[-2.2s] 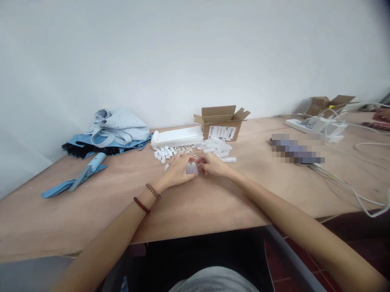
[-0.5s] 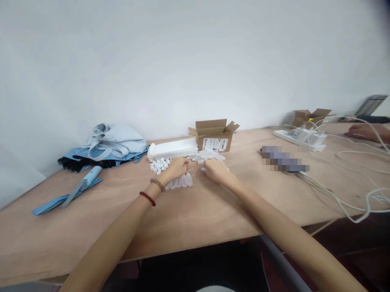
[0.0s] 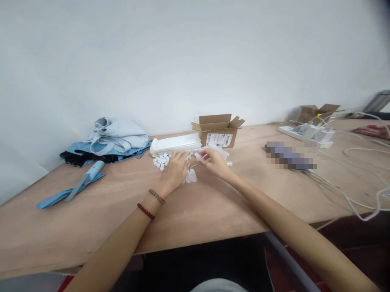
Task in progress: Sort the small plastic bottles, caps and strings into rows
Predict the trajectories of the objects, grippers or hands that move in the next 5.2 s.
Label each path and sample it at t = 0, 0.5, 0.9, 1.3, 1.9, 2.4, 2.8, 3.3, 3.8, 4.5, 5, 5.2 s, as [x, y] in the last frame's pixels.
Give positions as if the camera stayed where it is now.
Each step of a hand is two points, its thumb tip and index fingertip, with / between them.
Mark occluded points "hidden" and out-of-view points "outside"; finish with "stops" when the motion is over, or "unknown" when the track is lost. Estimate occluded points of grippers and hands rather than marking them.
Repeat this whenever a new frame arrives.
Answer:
small translucent plastic bottle: [199, 157] [196, 161] [198, 160] [198, 156] [196, 157] [197, 165] [199, 170] [198, 172] stops
short beige string: [188, 157] [191, 157] [194, 157] [196, 155] [193, 154] [196, 158] [199, 162] hidden hidden [197, 166] stops
left hand: [183, 163]/[192, 153] [188, 164]/[195, 156] [190, 166]/[198, 157] [192, 167]/[201, 157] [190, 164]/[195, 155] [200, 171]/[199, 158] [201, 176]/[200, 163] [201, 177]/[200, 165] [198, 180]/[200, 165] [194, 167]/[196, 163] [179, 157]/[182, 160] [184, 158]/[185, 162]
right hand: [199, 161]/[199, 157] [196, 164]/[195, 159] [197, 163]/[195, 154] [198, 159]/[197, 153] [195, 160]/[197, 157] [197, 163]/[196, 161] [202, 170]/[200, 170] [201, 172]/[200, 174] [201, 173]/[200, 174] [202, 170]/[202, 172] [226, 164]/[224, 159] [230, 166]/[225, 162]

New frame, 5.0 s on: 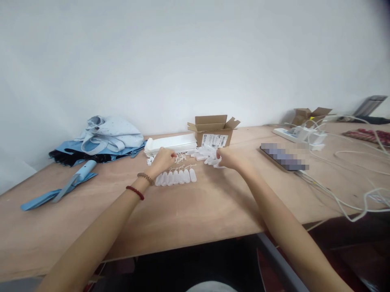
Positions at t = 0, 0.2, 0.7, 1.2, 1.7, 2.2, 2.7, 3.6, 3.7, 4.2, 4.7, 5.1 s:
small translucent plastic bottle: hidden hidden hidden hidden [203, 157] [196, 156] [193, 161] [189, 159] [189, 159] [189, 161] [194, 161] [196, 167]
short beige string: hidden hidden hidden [178, 146] [174, 147] [186, 156] [187, 160] [185, 160] [185, 160] [186, 160] [192, 156] [195, 159]
left hand: [173, 158]/[177, 160] [179, 158]/[180, 162] [180, 158]/[181, 161] [180, 145]/[179, 147] [179, 144]/[176, 143] [188, 154]/[187, 156] [189, 160]/[188, 159] [190, 160]/[190, 158] [190, 159]/[190, 159] [190, 158]/[189, 165] [196, 168]/[196, 155] [199, 173]/[200, 160]
right hand: [221, 165]/[219, 160] [225, 167]/[220, 163] [226, 165]/[220, 164] [221, 164]/[220, 162] [204, 161]/[206, 160] [198, 160]/[199, 159] [194, 164]/[194, 162] [190, 162]/[187, 157] [190, 162]/[188, 157] [190, 162]/[188, 165] [191, 155]/[188, 160] [193, 163]/[194, 169]

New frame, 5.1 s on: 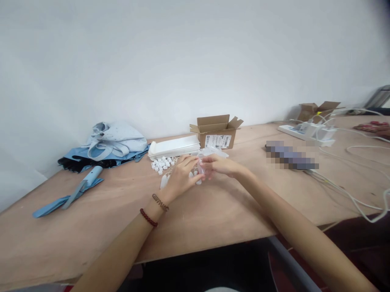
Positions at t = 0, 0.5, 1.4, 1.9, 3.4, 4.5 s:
small translucent plastic bottle: hidden hidden hidden [210, 154] [197, 159] [194, 163]
left hand: [204, 175]/[205, 162] [207, 181]/[205, 171] [197, 169]/[195, 162] [181, 159]/[183, 160] [190, 159]/[191, 165] [191, 160]/[191, 161]
right hand: [198, 166]/[198, 171] [206, 174]/[207, 178] [208, 172]/[207, 175] [215, 157]/[210, 155] [200, 161]/[195, 156] [197, 163]/[194, 160]

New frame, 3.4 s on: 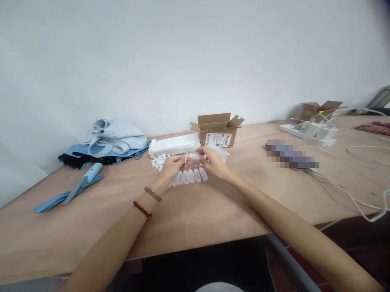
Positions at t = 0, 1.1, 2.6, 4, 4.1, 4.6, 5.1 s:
small translucent plastic bottle: [197, 157] [194, 160] [208, 167] [208, 172] stops
short beige string: [186, 160] [189, 159] [205, 159] hidden hidden hidden hidden
left hand: [190, 156]/[190, 162] [191, 158]/[190, 159] [212, 174]/[209, 160] [210, 178]/[210, 166] stops
right hand: [200, 158]/[195, 154] [196, 160]/[194, 157] [208, 164]/[212, 170] [218, 158]/[216, 159] [217, 161]/[215, 159] [217, 163]/[214, 158] [218, 161]/[218, 158]

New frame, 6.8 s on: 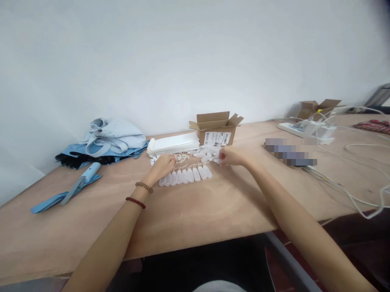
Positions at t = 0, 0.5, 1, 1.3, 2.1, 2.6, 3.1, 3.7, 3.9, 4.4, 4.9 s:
small translucent plastic bottle: [218, 160] [201, 158] [200, 160] [200, 159] [198, 160] [197, 161] [194, 158] [199, 159] [205, 162] [215, 169] [214, 168]
short beige string: [176, 160] [190, 158] [192, 159] [193, 159] [191, 156] [191, 158] [189, 155] [198, 153] [203, 154] [214, 160] [213, 161]
left hand: [173, 160]/[178, 164] [180, 161]/[191, 163] [182, 162]/[193, 164] [182, 161]/[193, 164] [191, 159]/[191, 160] [193, 160]/[192, 158] [189, 157]/[190, 154] [203, 167]/[202, 153] [208, 168]/[206, 155] [219, 177]/[215, 165] [216, 175]/[212, 165]
right hand: [223, 165]/[222, 162] [202, 162]/[203, 159] [202, 163]/[203, 161] [202, 163]/[202, 161] [197, 163]/[193, 157] [195, 165]/[193, 161] [193, 160]/[189, 154] [197, 155]/[199, 153] [204, 155]/[205, 158] [220, 167]/[218, 170] [218, 166]/[217, 168]

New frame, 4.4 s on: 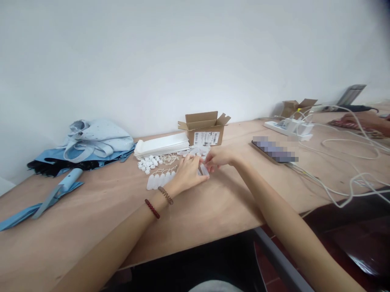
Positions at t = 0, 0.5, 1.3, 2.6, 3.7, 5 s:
left hand: [208, 177]/[204, 166] [205, 175]/[201, 166] [204, 175]/[201, 165] [203, 175]/[201, 164] [167, 168]/[165, 162] [172, 187]/[169, 169]
right hand: [209, 168]/[207, 171] [207, 166]/[206, 168] [208, 163]/[204, 163] [209, 162]/[203, 163] [196, 160]/[197, 160] [177, 189]/[178, 171]

